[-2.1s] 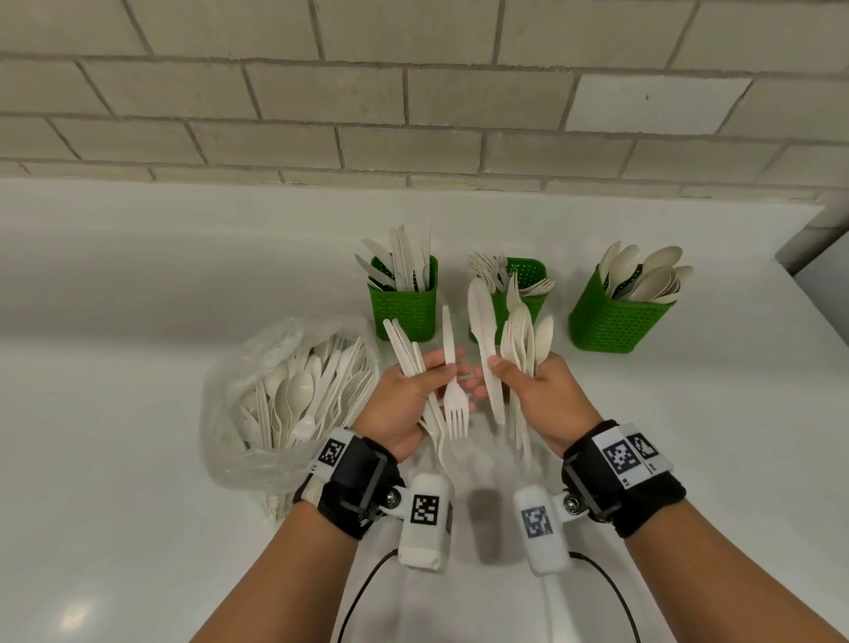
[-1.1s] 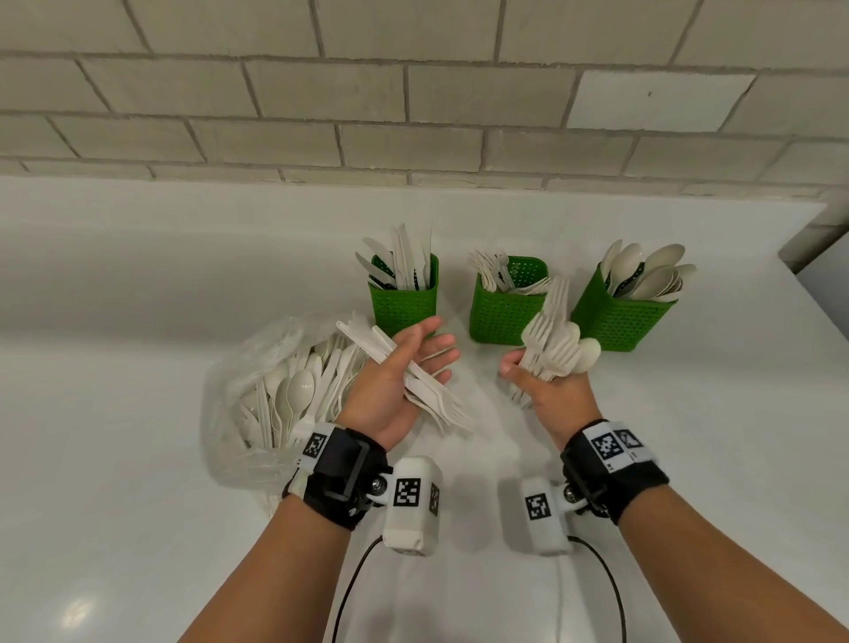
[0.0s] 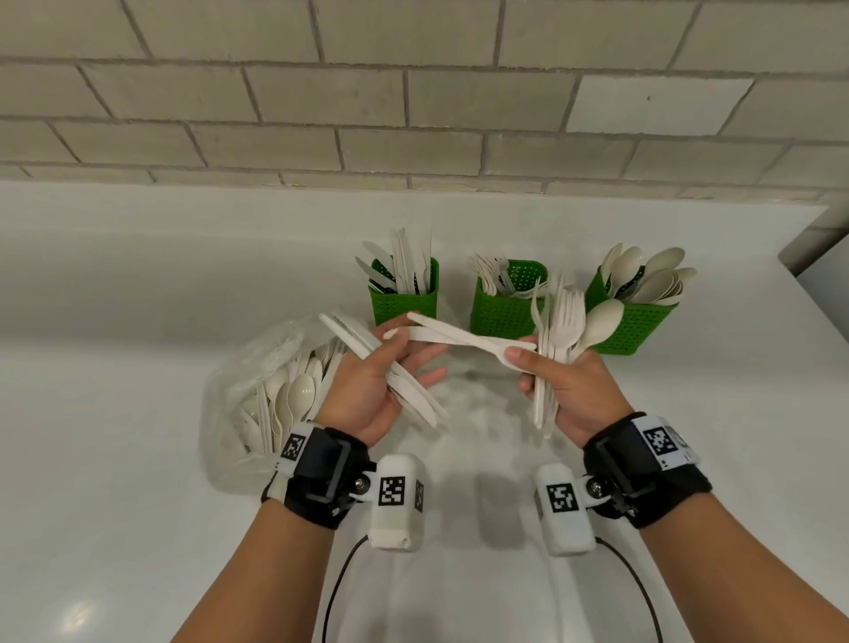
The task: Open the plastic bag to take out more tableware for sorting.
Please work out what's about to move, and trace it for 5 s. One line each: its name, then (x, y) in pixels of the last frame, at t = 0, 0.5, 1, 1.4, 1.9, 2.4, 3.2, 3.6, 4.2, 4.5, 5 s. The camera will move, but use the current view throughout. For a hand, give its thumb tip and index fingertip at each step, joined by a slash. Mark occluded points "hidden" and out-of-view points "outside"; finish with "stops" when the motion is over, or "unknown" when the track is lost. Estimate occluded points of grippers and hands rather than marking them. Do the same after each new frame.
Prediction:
bunch of mixed white plastic cutlery: (560, 342) (555, 340) (581, 321) (548, 327) (506, 353) (501, 358) (512, 353) (581, 325) (563, 340) (523, 356) (512, 345)
small bunch of white plastic cutlery: (385, 369) (399, 355) (413, 324) (454, 349) (440, 375) (428, 366) (421, 366) (424, 370) (422, 371) (430, 371) (424, 361)
left hand: (408, 330)/(423, 320) (422, 317)/(435, 309) (442, 327)/(450, 332) (477, 341)/(492, 347) (459, 331)/(484, 336) (437, 316)/(461, 307) (436, 318)/(455, 304) (452, 327)/(465, 321) (438, 334)/(465, 331) (432, 319)/(464, 316) (380, 304)/(421, 290)
right hand: (513, 350)/(519, 344) (505, 357)/(509, 343) (529, 322)/(543, 314) (503, 317)/(507, 313) (463, 364)/(467, 350) (450, 398)/(455, 367) (463, 377)/(472, 366) (527, 313)/(540, 298) (501, 360)/(521, 352) (469, 383)/(491, 383) (463, 380)/(471, 337)

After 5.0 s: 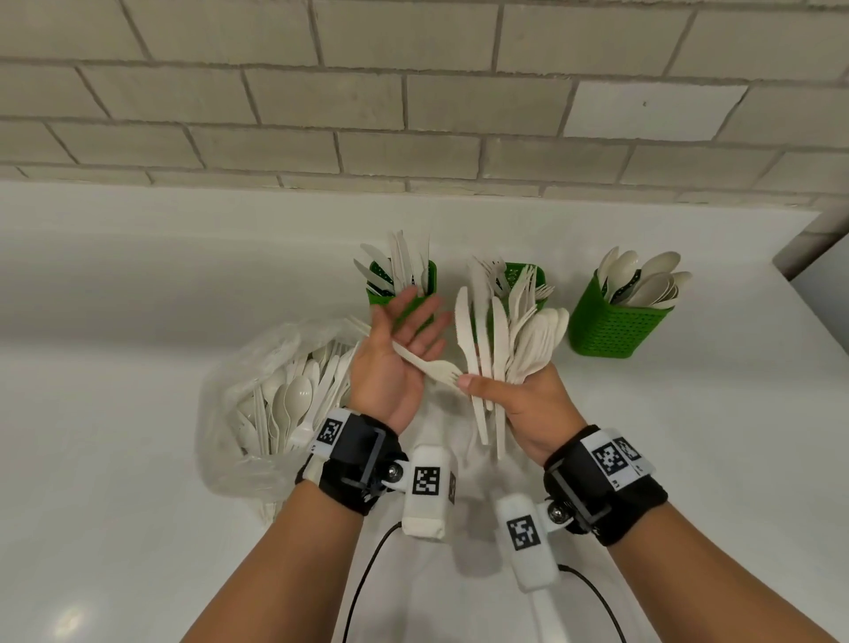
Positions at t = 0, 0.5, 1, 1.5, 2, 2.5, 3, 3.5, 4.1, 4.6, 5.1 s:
bunch of mixed white plastic cutlery: (509, 347) (531, 338) (511, 343) (486, 381) (477, 369) (439, 356) (475, 376) (470, 369) (472, 392) (472, 384) (457, 375)
small bunch of white plastic cutlery: (422, 363) (459, 360) hidden hidden hidden hidden hidden hidden hidden hidden hidden
left hand: (378, 306)/(419, 292) (457, 356)/(449, 304) (538, 398)/(522, 344) (507, 413)/(504, 363) (488, 404)/(491, 375) (482, 383)/(489, 378) (498, 406)/(505, 391) (480, 393)/(487, 375) (507, 431)/(516, 413) (504, 423)/(511, 408) (491, 408)/(492, 401)
right hand: (460, 382)/(468, 339) (486, 372)/(491, 335) (463, 371)/(471, 338) (458, 412)/(456, 386) (461, 420)/(452, 384) (505, 365)/(503, 360) (499, 313)/(473, 308) (492, 345)/(469, 335) (470, 342)/(466, 344) (474, 336)/(469, 335) (569, 186)/(541, 202)

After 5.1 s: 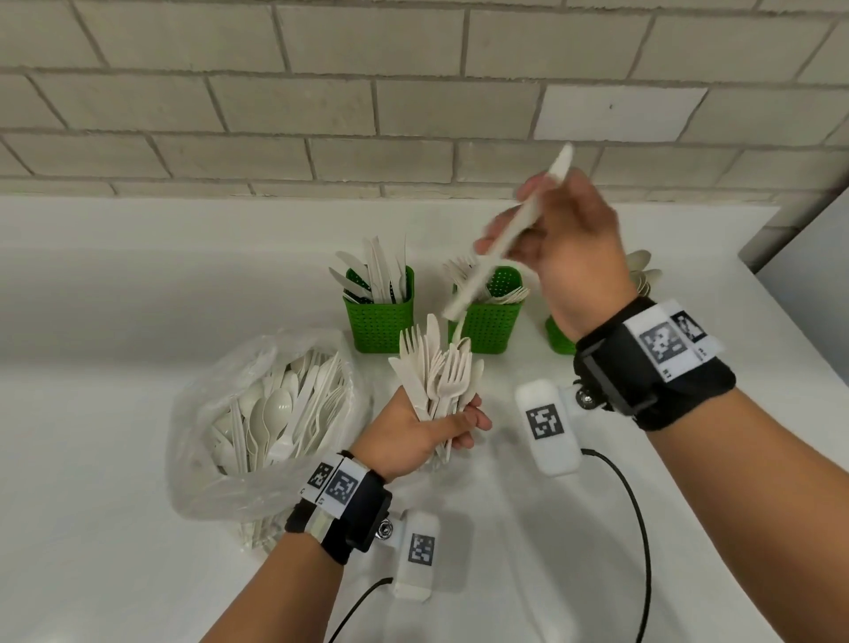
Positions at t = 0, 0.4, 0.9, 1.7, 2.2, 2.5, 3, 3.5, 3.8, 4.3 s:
bunch of mixed white plastic cutlery: (438, 381) (442, 385) (413, 385) (432, 372) (438, 369) (435, 367) (387, 358) (404, 346) (397, 342) (389, 350)
bunch of white plastic knives: (511, 232) (459, 291) (564, 277) (458, 289) (444, 291) (441, 296) (577, 232) (484, 326) (480, 325) (517, 331)
left hand: (472, 412)/(473, 406) (481, 414)/(480, 416) (458, 389)/(468, 415) (464, 397)/(468, 392) (456, 385)/(462, 389) (454, 383)/(458, 391) (429, 362)/(428, 370) (459, 357)/(454, 361) (450, 349)/(453, 344) (444, 361)/(446, 361)
right hand: (539, 190)/(511, 206) (434, 310)/(461, 330) (547, 203)/(550, 224) (417, 331)/(438, 345) (415, 330)/(435, 338) (417, 331)/(437, 340) (548, 188)/(547, 202) (458, 309)/(458, 331) (468, 300)/(444, 316) (467, 308)/(479, 326)

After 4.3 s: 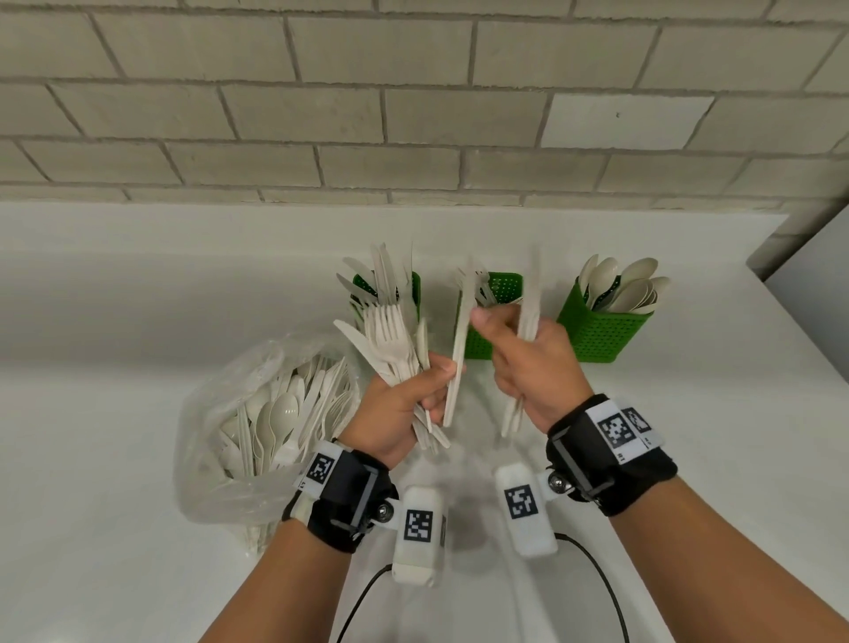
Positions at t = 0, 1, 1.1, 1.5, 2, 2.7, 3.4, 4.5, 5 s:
bunch of mixed white plastic cutlery: (395, 355) (417, 362) (427, 359) (403, 375) (400, 372) (325, 367) (341, 369) (351, 375) (340, 369)
bunch of white plastic knives: (523, 338) (426, 307) (478, 275) (573, 283) (502, 361) (411, 201) (361, 279) hidden hidden
white plastic knife: hidden hidden hidden hidden hidden hidden hidden (401, 217) (387, 276)
left hand: (450, 367)/(452, 368) (473, 397)/(467, 393) (484, 393)/(467, 387) (437, 352)/(451, 357) (436, 356)/(452, 343) (358, 345)/(370, 334) (384, 366)/(397, 366) (392, 390)/(409, 389) (383, 391)/(403, 388)
right hand: (474, 315)/(485, 333) (411, 321)/(424, 329) (436, 280)/(442, 294) (566, 243)/(559, 259) (467, 368)/(478, 393) (362, 208)/(385, 233) (375, 322)/(370, 334) (437, 154)/(432, 169) (399, 264)/(395, 267)

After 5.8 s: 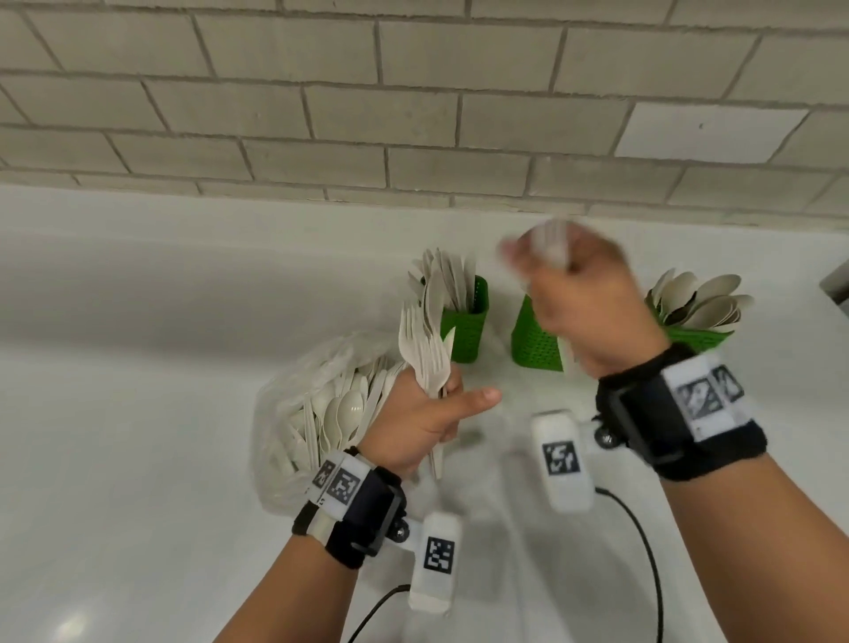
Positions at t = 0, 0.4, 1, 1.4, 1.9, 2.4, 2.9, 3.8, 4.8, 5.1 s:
bunch of mixed white plastic cutlery: (428, 358) (431, 353) (408, 339) (413, 346) (434, 354) (436, 342) (439, 340) (443, 352) (456, 343) (456, 352)
bunch of white plastic forks: (554, 265) (487, 332) (537, 325) (565, 315) (526, 326) (582, 304) (593, 252) hidden hidden hidden
bunch of white plastic forks: hidden hidden hidden hidden hidden hidden hidden hidden (572, 225) (481, 297)
left hand: (495, 395)/(451, 399) (493, 398)/(483, 374) (469, 346)/(466, 365) (458, 350)/(470, 364) (477, 363)/(487, 364) (462, 355)/(483, 364) (469, 358)/(483, 351) (476, 364)/(488, 379) (473, 367)/(486, 368) (481, 367)/(494, 370)
right hand: (501, 245)/(513, 257) (454, 348)/(461, 351) (480, 341)/(481, 337) (522, 304)/(519, 310) (468, 329)/(481, 358) (583, 255)/(567, 267) (562, 211)/(580, 223) (440, 321)/(448, 314) (584, 187)/(584, 188) (454, 320)/(458, 308)

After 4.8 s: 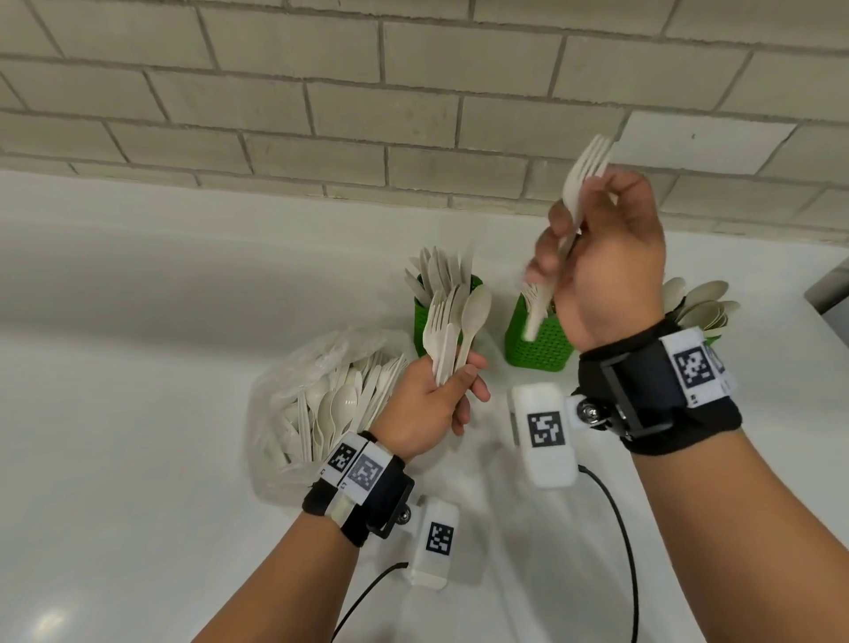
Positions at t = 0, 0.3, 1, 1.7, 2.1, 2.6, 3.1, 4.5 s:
bunch of mixed white plastic cutlery: (451, 339) (451, 349) (461, 340) (471, 345) (429, 306) (455, 300) (461, 297) (470, 310)
bunch of white plastic forks: (568, 225) (477, 294) (573, 228) (507, 262) (549, 266) (509, 315) (490, 338) (539, 289)
left hand: (468, 363)/(480, 365) (475, 364)/(488, 367) (473, 371)/(486, 373) (478, 372)/(492, 377) (456, 321)/(472, 336) (484, 327)/(491, 347) (502, 337)/(501, 324) (490, 330)/(506, 337)
right hand: (580, 189)/(580, 190) (450, 316)/(454, 305) (568, 190)/(567, 185) (481, 256)/(476, 262) (537, 243)/(532, 251) (478, 293)/(465, 312) (459, 358)/(459, 329) (536, 281)/(530, 260)

